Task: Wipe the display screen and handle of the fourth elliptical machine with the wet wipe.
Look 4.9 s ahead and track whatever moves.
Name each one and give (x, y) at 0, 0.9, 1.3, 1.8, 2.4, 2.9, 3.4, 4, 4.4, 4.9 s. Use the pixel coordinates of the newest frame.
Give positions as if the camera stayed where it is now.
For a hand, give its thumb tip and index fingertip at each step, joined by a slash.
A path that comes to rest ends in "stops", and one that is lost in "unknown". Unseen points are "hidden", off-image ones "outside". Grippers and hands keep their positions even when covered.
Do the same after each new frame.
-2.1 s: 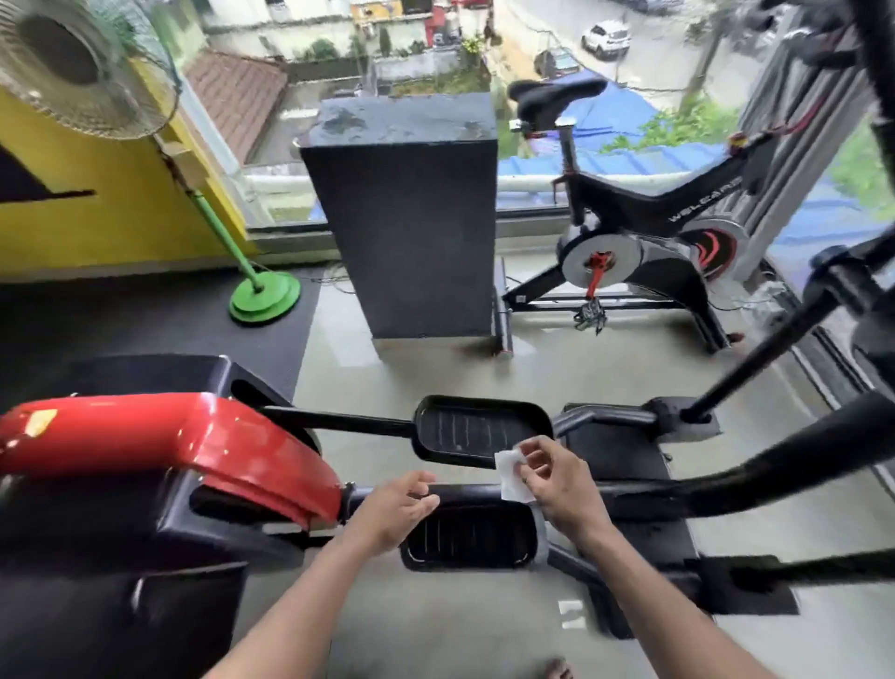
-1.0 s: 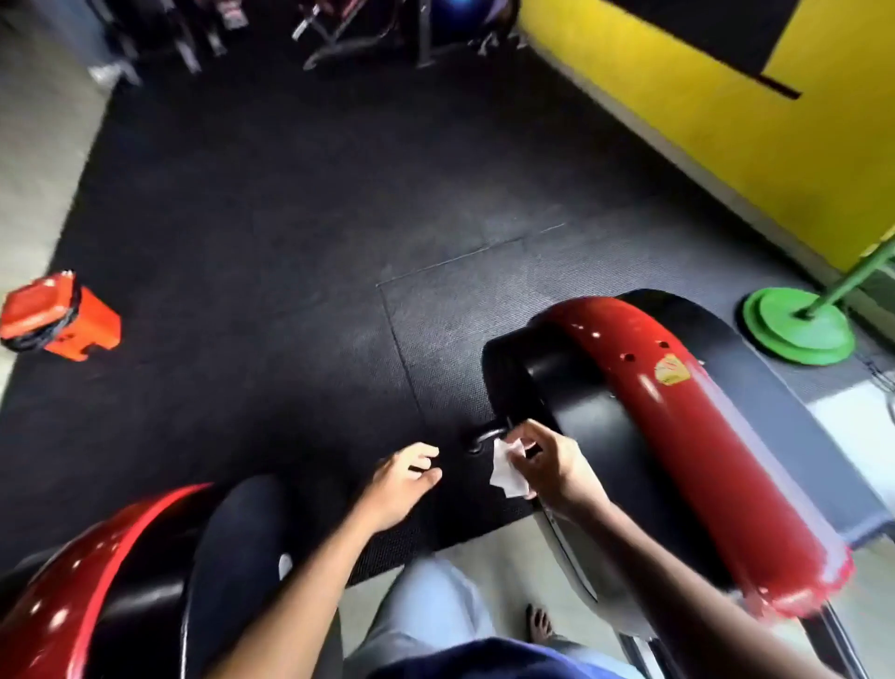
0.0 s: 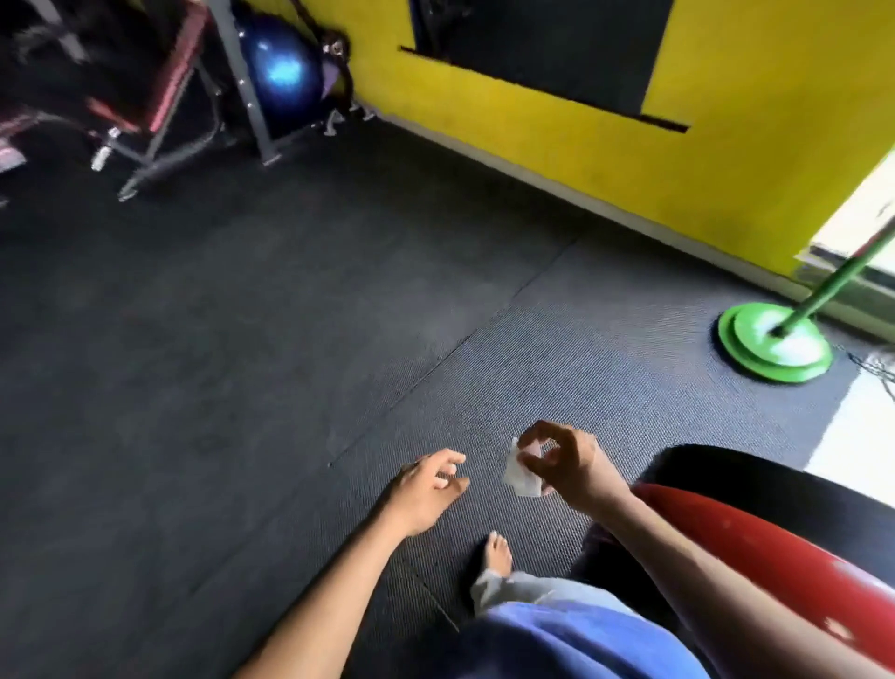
white wet wipe: (523, 469) (721, 285) (892, 335) outside outside hidden hidden hidden hidden hidden
left hand: (469, 482)/(464, 464) (666, 269)/(676, 269) (846, 300)/(856, 306) outside outside unknown
right hand: (524, 457)/(523, 452) (743, 276)/(744, 273) outside outside outside unknown

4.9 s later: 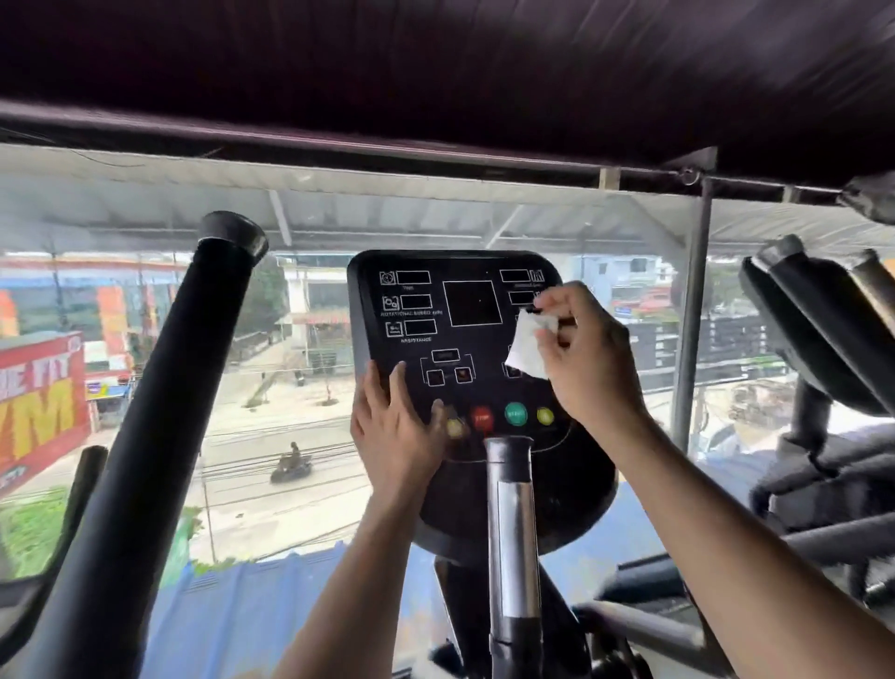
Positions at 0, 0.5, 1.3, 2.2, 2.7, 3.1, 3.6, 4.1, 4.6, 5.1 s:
white wet wipe: (530, 344) (442, 241) hidden hidden (424, 248) hidden hidden hidden hidden (512, 252)
left hand: (435, 399)/(400, 364) (426, 348)/(381, 311) (428, 351)/(388, 316) (432, 351)/(391, 310) (432, 354)/(393, 313) (432, 354)/(391, 317) (446, 355)/(401, 322) (448, 357)/(410, 317) (451, 363)/(428, 327) (451, 366)/(441, 332)
right hand: (541, 324)/(535, 300) (447, 227)/(443, 213) (362, 263)/(350, 262) (403, 252)/(391, 252) (436, 253)/(433, 264) (450, 263)/(437, 255) (455, 265)/(448, 254) (470, 272)/(456, 251) (492, 274)/(482, 249) (518, 261)/(514, 258)

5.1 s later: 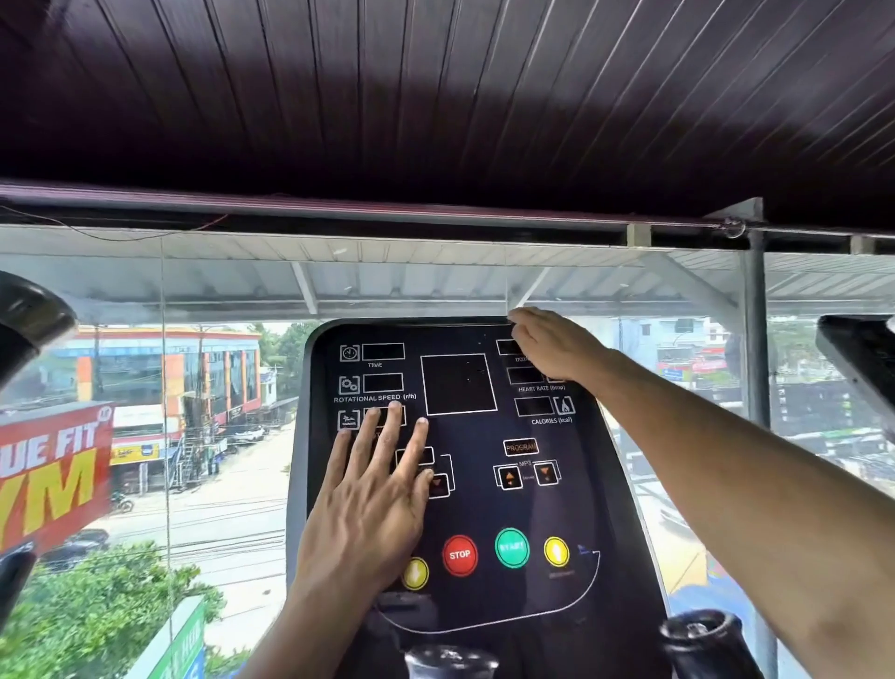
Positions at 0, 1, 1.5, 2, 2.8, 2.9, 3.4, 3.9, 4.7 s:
white wet wipe: (513, 318) (556, 323) (588, 369) (592, 380) hidden hidden hidden (589, 398) (567, 346)
right hand: (519, 328)/(517, 325) (563, 322)/(552, 322) (597, 379)/(583, 381) (599, 390)/(590, 379) (611, 412)/(599, 402) (623, 433)/(609, 422) (623, 435)/(607, 424) (607, 415)/(594, 412) (587, 356)/(580, 364)

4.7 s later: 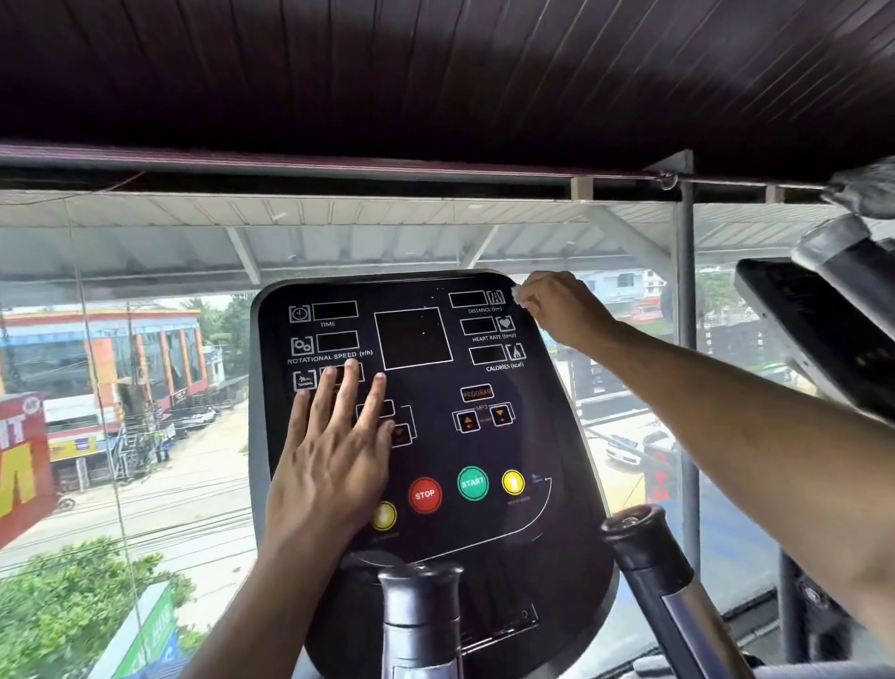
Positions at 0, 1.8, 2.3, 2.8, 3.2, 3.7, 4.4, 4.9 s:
white wet wipe: (517, 295) (438, 384) (411, 371) (386, 359) (375, 320) (251, 307) (245, 331) (248, 324)
left hand: (384, 425)/(372, 375) (367, 474)/(349, 423) unknown
right hand: (536, 304)/(530, 312) (449, 371)/(449, 385) unknown

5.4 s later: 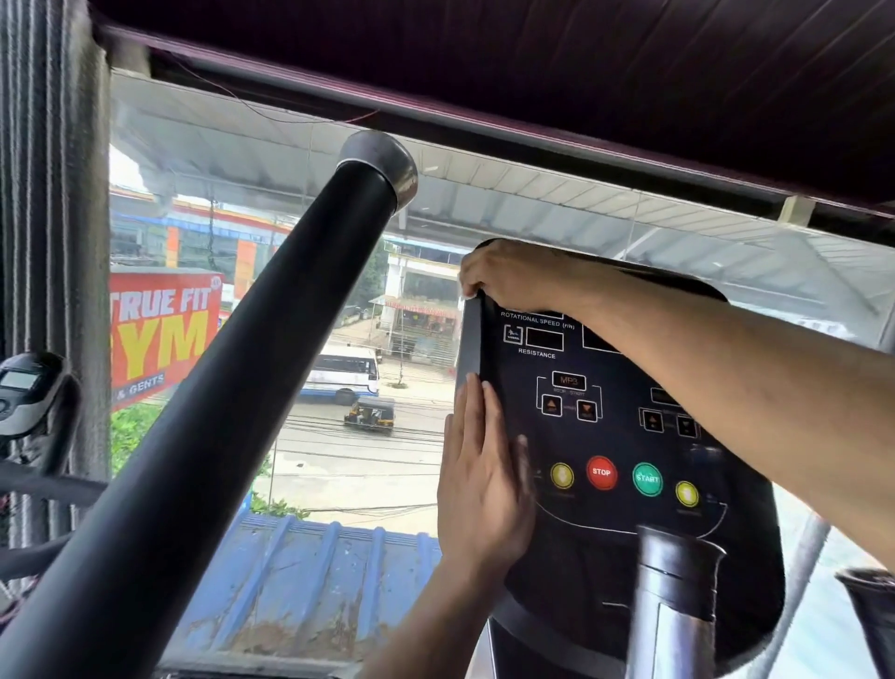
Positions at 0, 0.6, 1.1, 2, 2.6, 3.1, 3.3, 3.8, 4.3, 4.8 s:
white wet wipe: (464, 284) (467, 295) (469, 316) (466, 304) (483, 308) (511, 267) (527, 260) (566, 261) (607, 266) (599, 276)
left hand: (514, 433)/(483, 381) (503, 437)/(482, 386) (494, 440)/(482, 388) (492, 435)/(481, 390) (509, 428)/(480, 382) (517, 338)/(477, 308) (508, 345)/(475, 310) (506, 345)/(476, 311) (519, 348)/(477, 314) (528, 356)/(482, 314)
right hand: (486, 284)/(471, 297) (514, 298)/(473, 309) (508, 313)/(470, 326) (496, 326)/(462, 336) (520, 352)/(475, 312) (527, 318)/(500, 268) (514, 308)/(511, 260) (527, 304)/(540, 257) (567, 310)/(588, 265) (566, 327)/(577, 276)

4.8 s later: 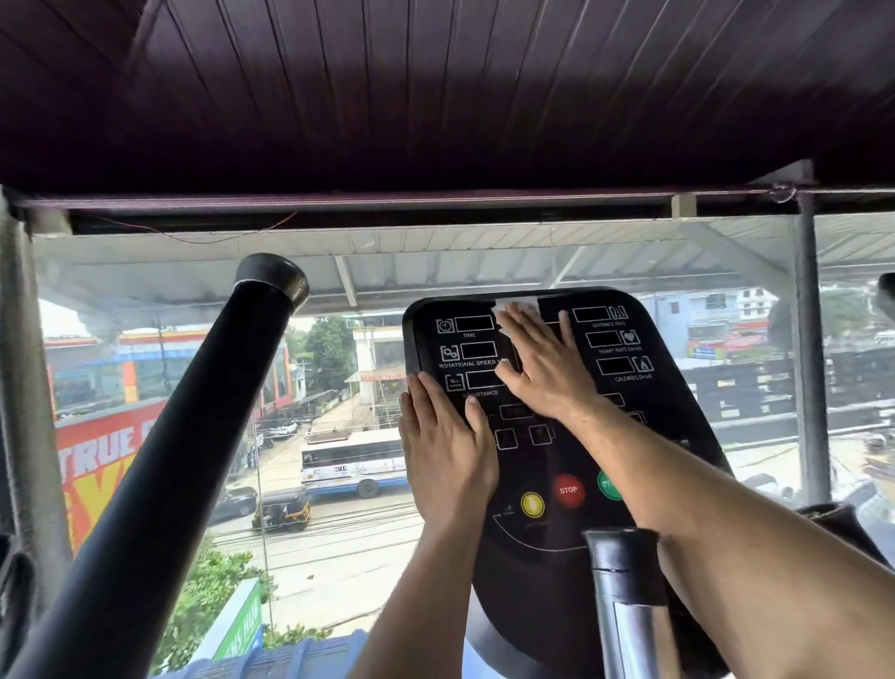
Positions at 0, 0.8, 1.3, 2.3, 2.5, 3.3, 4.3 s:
white wet wipe: (516, 308) (557, 304) (565, 303) (583, 302) (621, 306) (650, 351) (619, 340)
left hand: (468, 399)/(420, 371) (474, 401)/(421, 375) (483, 403)/(434, 371) (489, 411)/(441, 377) stops
right hand: (501, 361)/(499, 313) (515, 343)/(534, 300) (521, 335)/(551, 299) (559, 343)/(568, 300) (582, 341)/(604, 304) (646, 429)/(636, 351) (609, 421)/(602, 340)

